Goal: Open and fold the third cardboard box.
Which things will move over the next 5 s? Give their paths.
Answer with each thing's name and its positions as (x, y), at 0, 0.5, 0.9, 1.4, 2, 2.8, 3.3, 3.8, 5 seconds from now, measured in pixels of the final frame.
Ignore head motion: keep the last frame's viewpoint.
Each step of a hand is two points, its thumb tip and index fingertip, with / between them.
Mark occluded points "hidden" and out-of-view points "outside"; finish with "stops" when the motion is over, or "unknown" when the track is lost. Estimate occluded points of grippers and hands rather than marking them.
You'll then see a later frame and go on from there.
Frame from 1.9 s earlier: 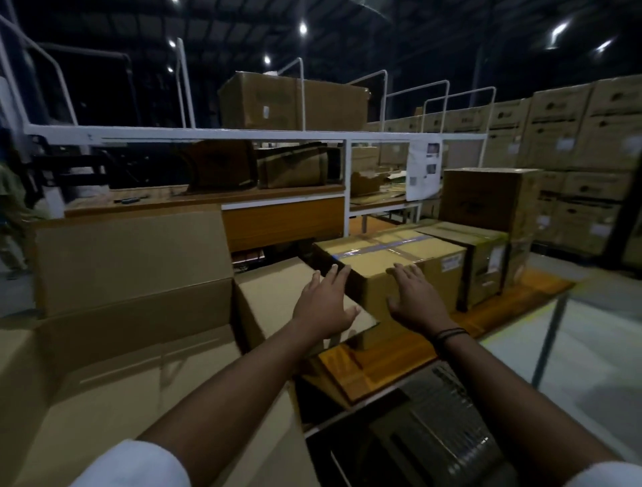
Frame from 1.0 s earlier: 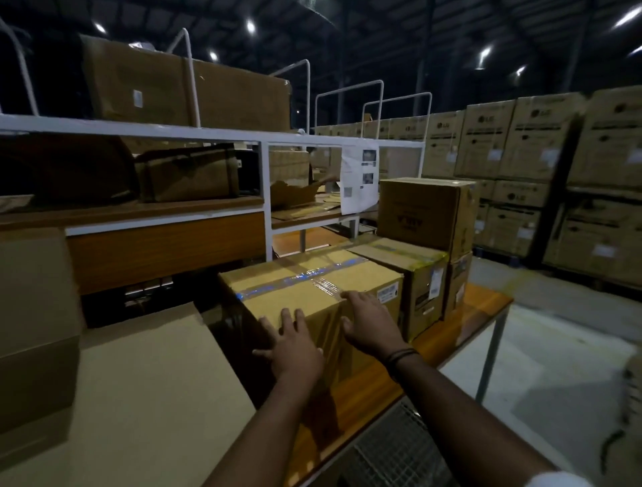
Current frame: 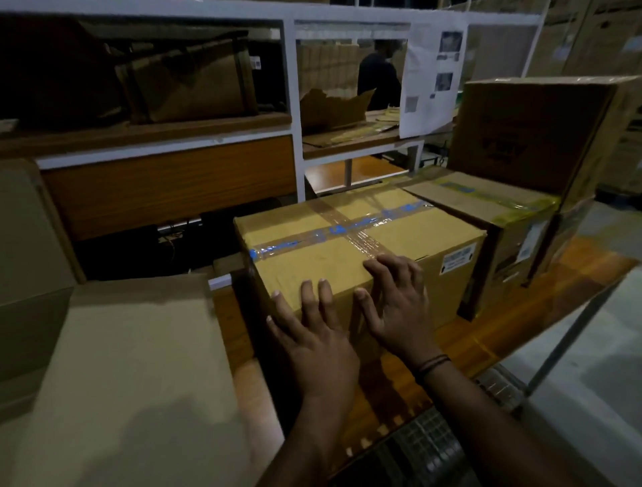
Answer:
yellow cardboard box with brown tape: (356, 273) (373, 270) (377, 270) (388, 280) (360, 242) (367, 276) (378, 277) (354, 277) (344, 284)
left hand: (350, 336)/(318, 283) (362, 311)/(316, 288) (370, 304)/(324, 282) (354, 265)/(302, 242) (319, 295)/(245, 281) (323, 322)/(244, 313) (322, 285)/(249, 271) (312, 260)/(263, 251) (324, 248)/(298, 233)
right hand: (359, 291)/(368, 265) (406, 285)/(408, 249) (441, 266)/(452, 231) (446, 225)/(462, 194) (438, 244)/(447, 201) (442, 274)/(473, 232) (446, 234)/(457, 200) (397, 231)/(397, 209) (414, 218)/(422, 208)

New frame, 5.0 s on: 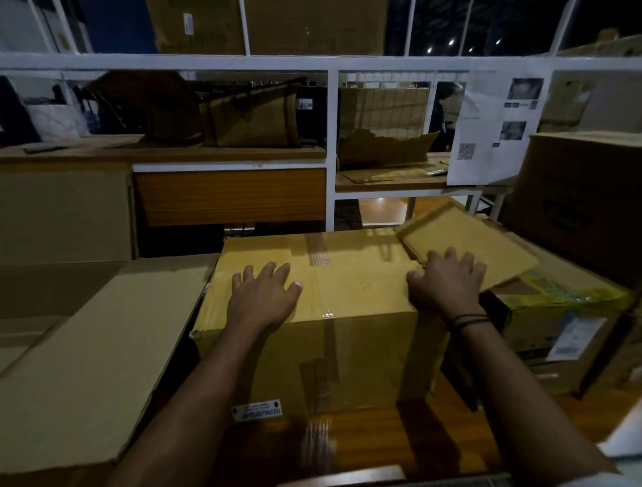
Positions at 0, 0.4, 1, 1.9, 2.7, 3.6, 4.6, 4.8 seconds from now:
yellow cardboard box with brown tape: (326, 319) (327, 322) (333, 325) (332, 324) (330, 321) (335, 359) (319, 322) (318, 323)
left hand: (299, 279)/(287, 259) (296, 276)/(289, 260) (302, 236)/(284, 229) (328, 361)/(310, 299) (270, 331)/(216, 300) (305, 328)/(295, 320) (303, 273)/(290, 239) (305, 275)/(291, 237)
right hand: (410, 272)/(429, 263) (351, 284)/(364, 280) (300, 285)/(317, 217) (308, 335)/(321, 320) (305, 330)/(316, 314) (313, 339)/(317, 342) (319, 275)/(320, 243) (315, 276)/(318, 240)

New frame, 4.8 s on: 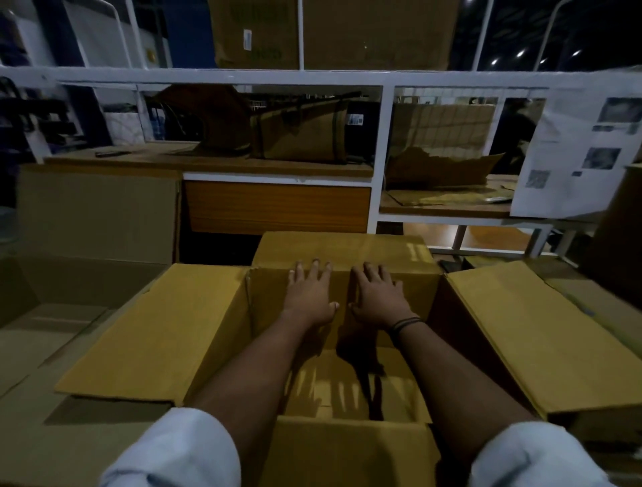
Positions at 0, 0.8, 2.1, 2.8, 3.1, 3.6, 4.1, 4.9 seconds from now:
yellow cardboard box with brown tape: (346, 356) (347, 377) (349, 338) (347, 348) (339, 362) (347, 344) stops
left hand: (337, 302)/(327, 259) (345, 294)/(337, 271) (331, 338)/(328, 327) (338, 399)/(324, 336) (327, 334)/(322, 302) (296, 380)/(284, 324) (283, 368)/(262, 310) (288, 372)/(262, 319)
right hand: (348, 304)/(355, 265) (351, 290)/(356, 266) (345, 339)/(355, 342) (340, 455)/(338, 368) (371, 342)/(383, 314) (370, 349)/(378, 327) (409, 373)/(459, 328) (409, 378)/(449, 338)

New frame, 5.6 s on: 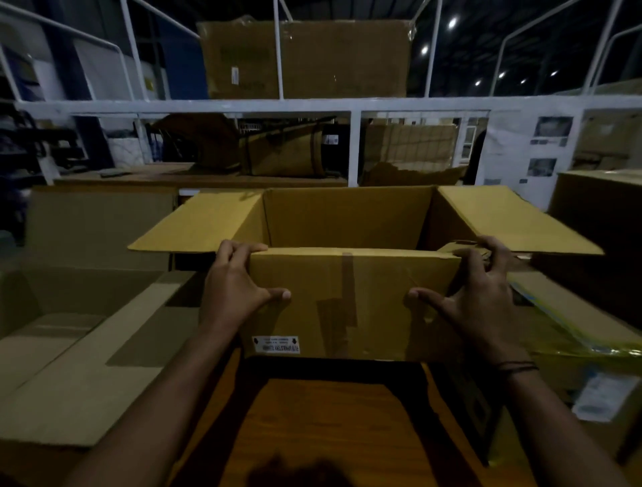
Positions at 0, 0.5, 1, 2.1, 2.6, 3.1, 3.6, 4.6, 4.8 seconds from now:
yellow cardboard box with brown tape: (353, 269) (353, 231) (274, 225) (5, 250) outside outside outside outside outside
left hand: (289, 292)/(264, 245) (280, 240)/(256, 189) (188, 232)/(162, 172) outside outside outside outside outside outside
right hand: (414, 291)/(455, 255) (416, 243)/(461, 208) (335, 238)/(384, 202) (22, 265)/(84, 222) outside outside outside outside outside

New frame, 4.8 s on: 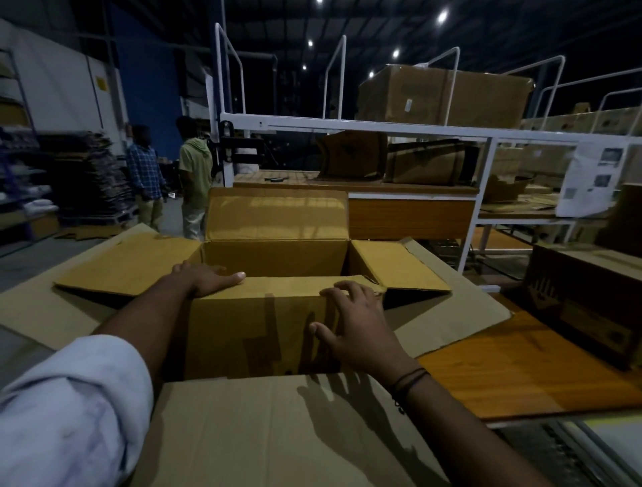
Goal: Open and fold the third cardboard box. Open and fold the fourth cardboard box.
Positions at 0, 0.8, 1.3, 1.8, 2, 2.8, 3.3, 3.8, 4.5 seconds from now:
yellow cardboard box with brown tape: (276, 293) (276, 293) (281, 299) (281, 305) (280, 303) (278, 302) (265, 304) (390, 269) (390, 269)
left hand: (243, 274)/(223, 269) (218, 278)/(199, 294) (245, 326)/(225, 297) (241, 301)/(222, 317) (219, 295)/(208, 309) (242, 287)/(214, 304) (381, 284)/(361, 281) (529, 283)/(507, 277) (612, 289)/(588, 285)
right hand: (311, 324)/(320, 287) (298, 268)/(309, 277) (267, 310)/(278, 305) (265, 304)/(279, 321) (274, 301)/(296, 318) (346, 289)/(364, 290) (389, 290)/(400, 279) (518, 285)/(525, 279) (640, 318)/outside

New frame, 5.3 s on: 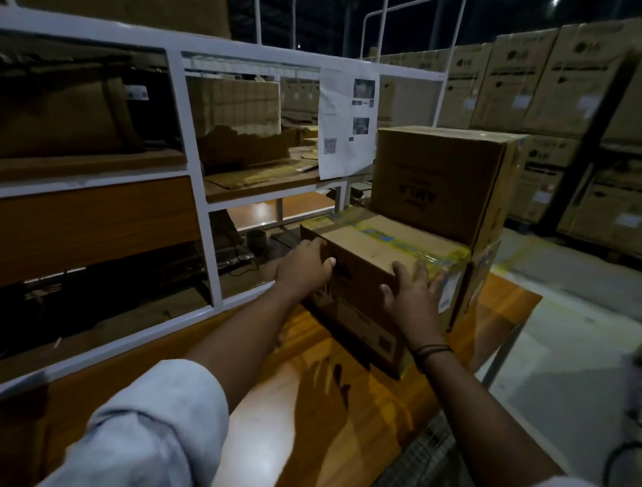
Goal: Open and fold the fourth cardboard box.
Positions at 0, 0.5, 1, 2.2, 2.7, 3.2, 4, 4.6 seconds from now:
brown cardboard box with yellow tape and hazard label: (381, 281) (375, 278) (348, 284) (274, 331) (279, 331) (287, 348) (289, 349) (273, 338)
left hand: (333, 258)/(323, 239) (333, 240)/(311, 218) (301, 267)/(282, 257) (252, 438)/(170, 428) (243, 417)/(150, 406) (209, 395)/(169, 372) (230, 429)/(195, 429) (204, 349)/(140, 333)
right hand: (383, 285)/(395, 263) (412, 304)/(410, 280) (424, 289)/(416, 275) (357, 366)/(368, 315) (357, 341)/(360, 292) (371, 290)/(352, 292) (370, 341)/(384, 297) (330, 293)/(337, 265)

